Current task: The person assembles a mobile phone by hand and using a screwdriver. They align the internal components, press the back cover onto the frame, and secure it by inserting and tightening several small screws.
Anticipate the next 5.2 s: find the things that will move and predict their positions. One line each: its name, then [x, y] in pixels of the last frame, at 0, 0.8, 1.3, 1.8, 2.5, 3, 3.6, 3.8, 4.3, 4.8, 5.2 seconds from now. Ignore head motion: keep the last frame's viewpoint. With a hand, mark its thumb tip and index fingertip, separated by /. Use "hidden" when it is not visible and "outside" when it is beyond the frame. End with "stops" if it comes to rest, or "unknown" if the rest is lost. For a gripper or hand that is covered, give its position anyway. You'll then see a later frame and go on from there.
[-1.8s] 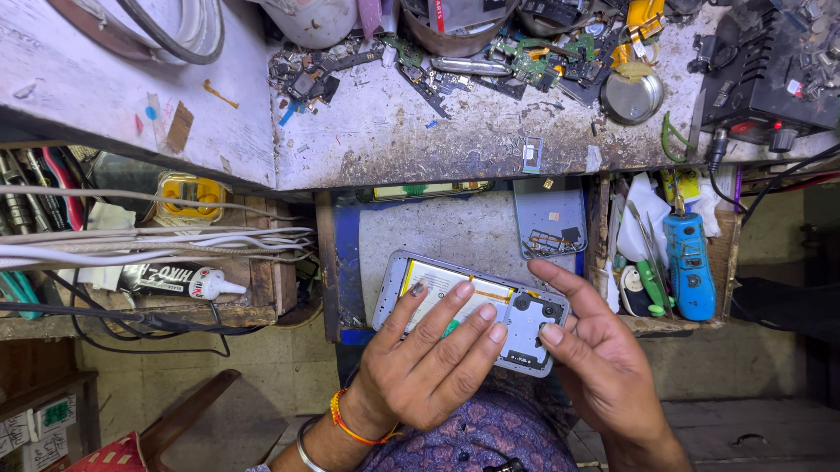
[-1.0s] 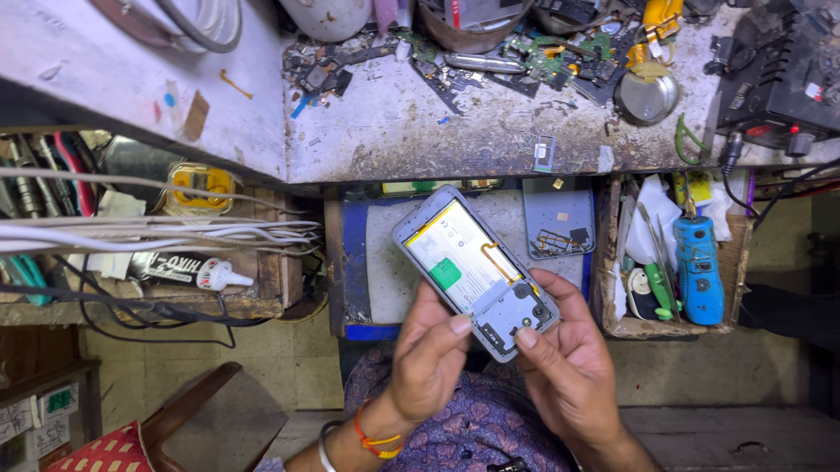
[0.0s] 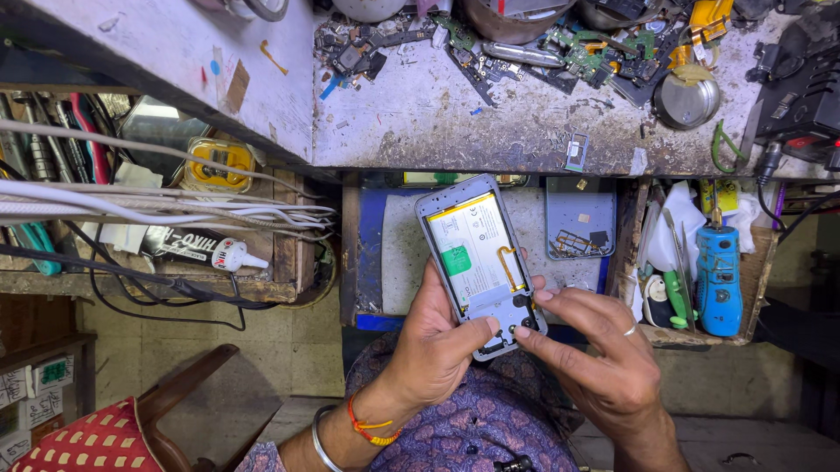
opened grey-blue smartphone with exposed battery: [480, 266] [484, 265] [485, 268] [487, 270] [490, 261] [495, 270] [495, 260] [497, 262] [500, 276] [500, 276] [506, 280]
left hand: [493, 321]/[479, 238] [492, 323]/[478, 244] [491, 328]/[479, 247] [492, 330]/[482, 247] [498, 329]/[490, 249] [500, 331]/[494, 254] [503, 320]/[499, 254] [505, 323]/[500, 255] [501, 314]/[503, 255] [505, 334]/[504, 257] [513, 354]/[506, 266]
right hand: [529, 347]/[522, 329] [526, 354]/[526, 327] [522, 359]/[528, 331] [527, 363]/[536, 336] [525, 358]/[532, 332] [528, 349]/[535, 313] [523, 332]/[535, 299] [525, 333]/[537, 306] [531, 336]/[537, 318] [538, 339]/[541, 318] [537, 352]/[542, 332]

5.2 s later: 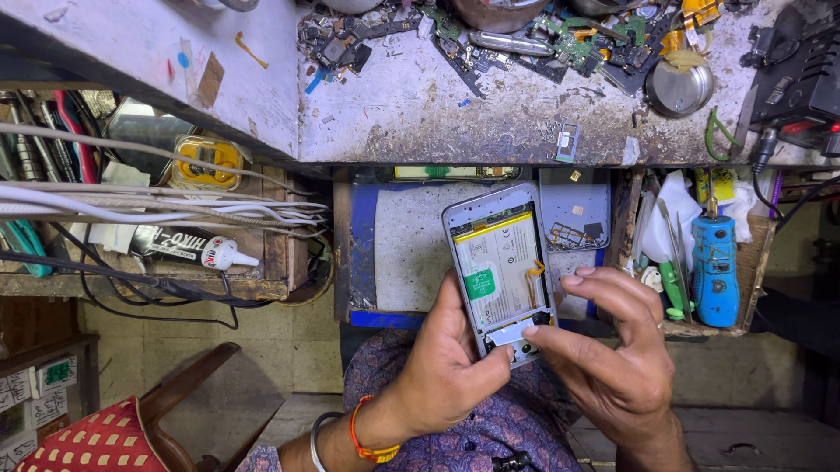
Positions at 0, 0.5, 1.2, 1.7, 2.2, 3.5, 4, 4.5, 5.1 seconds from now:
opened grey-blue smartphone with exposed battery: [500, 274] [507, 281] [506, 281] [506, 281] [510, 284] [513, 292] [520, 298] [525, 302] [524, 307]
left hand: [508, 348]/[499, 260] [509, 356]/[505, 271] [508, 355]/[500, 264] [510, 352]/[503, 267] [508, 351]/[510, 271] [508, 337]/[515, 272] [512, 342]/[519, 273] stops
right hand: [532, 346]/[536, 326] [543, 348]/[538, 338] [549, 352]/[539, 338] [533, 345]/[532, 323] [540, 359]/[529, 336] [594, 303]/[605, 271] [554, 258]/[558, 203] [563, 242]/[569, 210] [559, 244]/[572, 215]

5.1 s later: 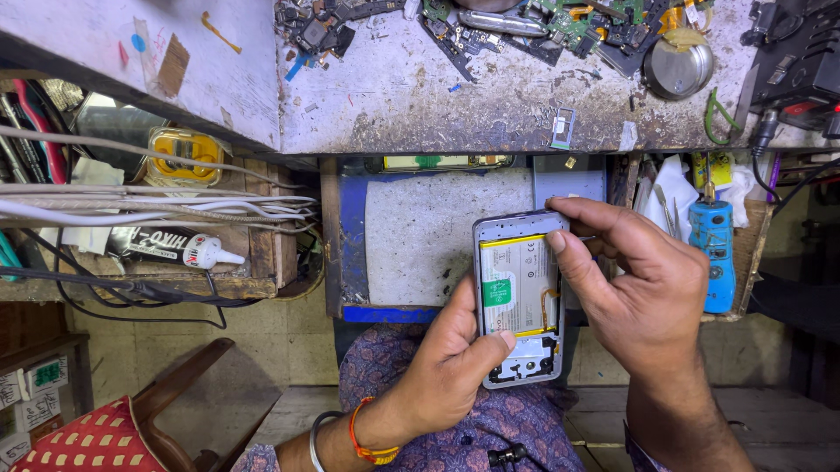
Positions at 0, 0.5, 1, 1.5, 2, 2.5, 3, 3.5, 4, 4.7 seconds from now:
opened grey-blue smartphone with exposed battery: [520, 298] [520, 296] [524, 297] [533, 336] [536, 342] [527, 322] [509, 296] [509, 298] [490, 280] [499, 282]
left hand: [509, 336]/[518, 266] [518, 331]/[522, 263] [517, 339]/[522, 273] [510, 366]/[523, 317] [511, 375]/[525, 320] [506, 327]/[534, 307] [493, 299]/[521, 281] [489, 299]/[518, 280] [468, 291]/[497, 268] [486, 314]/[485, 264]
right hand: [555, 232]/[567, 202] [557, 225]/[564, 197] [574, 243]/[565, 212] [586, 315]/[575, 286] [589, 321]/[578, 297] [569, 250]/[568, 225] [534, 359]/[536, 343] [544, 379]/[532, 353] [560, 330]/[541, 309] [555, 331]/[575, 275]

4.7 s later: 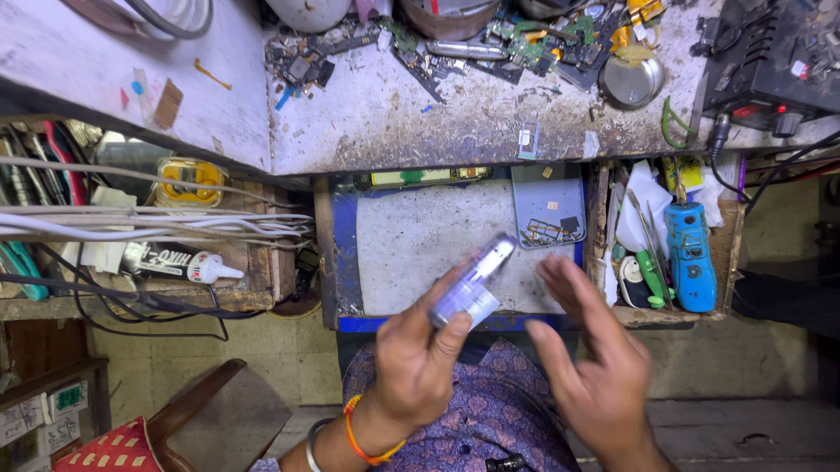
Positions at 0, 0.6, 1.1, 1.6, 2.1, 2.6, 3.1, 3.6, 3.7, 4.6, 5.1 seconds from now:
opened grey-blue smartphone with exposed battery: [472, 286] [511, 283] [522, 310] [511, 310] [512, 287] [517, 282] [287, 366] [210, 431] [301, 367] [443, 278] [447, 276]
left hand: [461, 316]/[460, 270] [525, 330]/[529, 290] [512, 331]/[509, 301] [501, 335]/[503, 306] [521, 323]/[514, 298] [527, 320]/[538, 297] [292, 355]/[276, 335] [252, 417]/[241, 391] [297, 370]/[284, 341] [465, 339]/[472, 298] [472, 336]/[475, 297]
right hand: [535, 332]/[552, 278] [554, 310]/[558, 274] [531, 327]/[534, 296] [535, 329]/[532, 301] [538, 318]/[535, 288] [545, 318]/[559, 297] [341, 354]/[328, 345] [271, 465]/[251, 451] [387, 373]/[350, 366] [482, 332]/[496, 301] [487, 321]/[497, 304]

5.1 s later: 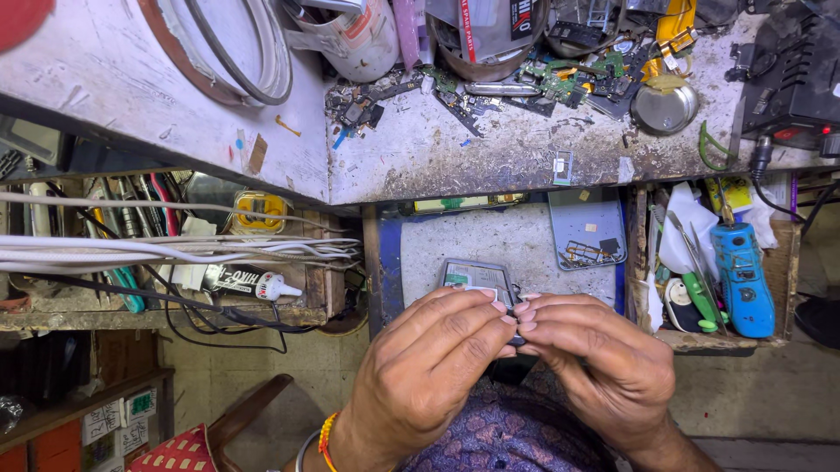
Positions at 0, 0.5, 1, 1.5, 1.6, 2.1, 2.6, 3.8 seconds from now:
opened grey-blue smartphone with exposed battery: [483, 299] [514, 303] [517, 302] [518, 298] [520, 299] [541, 300] [545, 284] [531, 306]
left hand: [505, 354]/[508, 318] [513, 338]/[506, 305] [519, 334]/[520, 314] [540, 332]/[528, 309] [543, 332]/[531, 309] [541, 311]/[545, 292] [502, 275]/[505, 257] [523, 424]/[532, 398]
right hand: [520, 342]/[529, 326] [554, 329]/[566, 315] [552, 332]/[559, 312] [554, 331]/[562, 315] [558, 328]/[566, 313] [577, 325]/[591, 303] [603, 311]/[613, 290] [622, 343]/[555, 292]

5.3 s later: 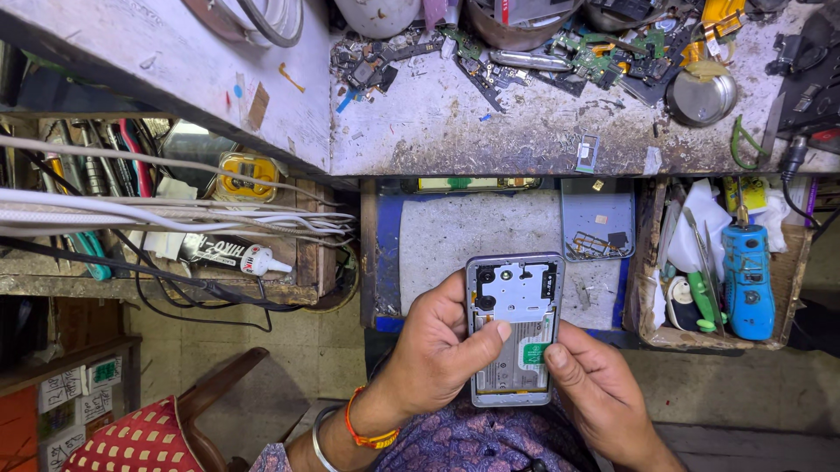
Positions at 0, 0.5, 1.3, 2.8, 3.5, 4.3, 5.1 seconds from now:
opened grey-blue smartphone with exposed battery: [513, 329] [491, 339] [584, 331] [480, 249] stops
left hand: [504, 327]/[515, 292] [513, 321]/[522, 291] [481, 272]/[488, 252] [494, 330]/[500, 313] [529, 342]/[511, 302] [545, 353]/[554, 312] [538, 350]/[535, 316]
right hand: [554, 352]/[516, 325] [532, 361]/[499, 338] [610, 357]/[595, 325] [593, 320]/[594, 308] [570, 360]/[577, 343] [536, 349]/[552, 329] [546, 352]/[551, 346]

